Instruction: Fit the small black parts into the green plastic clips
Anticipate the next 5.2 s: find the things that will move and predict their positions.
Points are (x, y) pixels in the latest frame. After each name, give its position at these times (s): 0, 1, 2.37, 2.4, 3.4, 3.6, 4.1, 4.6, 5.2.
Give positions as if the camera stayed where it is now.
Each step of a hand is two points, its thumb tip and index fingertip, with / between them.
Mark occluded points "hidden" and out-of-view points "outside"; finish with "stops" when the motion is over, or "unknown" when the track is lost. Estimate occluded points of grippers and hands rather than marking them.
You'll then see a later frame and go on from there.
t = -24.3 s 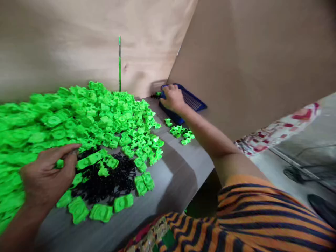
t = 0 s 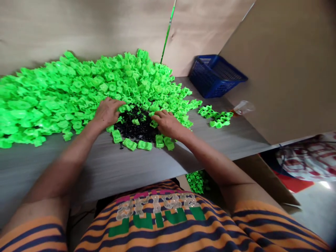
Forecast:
green plastic clip: hidden (127, 97) (130, 103) (130, 103) (135, 107) (136, 107) (135, 106) (135, 106) (132, 104)
small black part: hidden hidden (151, 107) (151, 107) (139, 105) (139, 105) (140, 103) (140, 103) (136, 100)
left hand: (118, 112)/(125, 104) (127, 101)/(128, 88) (131, 105)/(130, 97) (131, 105)/(131, 98) (137, 105)/(137, 99) (137, 102)/(137, 100) (137, 101)/(136, 99) (139, 102)/(138, 101) (133, 96)/(133, 96)
right hand: (159, 124)/(151, 120) (147, 103)/(155, 110) (151, 110)/(149, 111) (151, 108)/(149, 109) (140, 104)/(136, 107) (140, 105)/(135, 106) (140, 103)/(141, 103) (140, 102)/(141, 107) (137, 101)/(138, 104)

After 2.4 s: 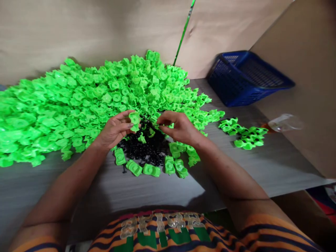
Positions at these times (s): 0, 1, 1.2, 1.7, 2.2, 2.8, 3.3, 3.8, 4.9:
green plastic clip: (134, 120) (140, 127) (140, 127) (139, 127) (140, 127) (136, 123) (124, 120) (123, 129) (131, 135)
small black part: (159, 126) (144, 125) (144, 125) (145, 123) (145, 122) (141, 118) hidden hidden hidden
left hand: (135, 125)/(135, 112) (141, 126)/(142, 117) (141, 124)/(142, 117) (142, 123)/(141, 116) (143, 124)/(143, 119) (137, 116)/(137, 112) (132, 123)/(128, 111) (143, 126)/(130, 125) (143, 130)/(140, 118)
right hand: (160, 127)/(156, 128) (145, 124)/(140, 127) (145, 125)/(140, 126) (146, 123)/(146, 122) (145, 122)/(147, 127) (142, 119)/(144, 123) (143, 138)/(145, 143) (145, 132)/(145, 137) (144, 123)/(147, 122)

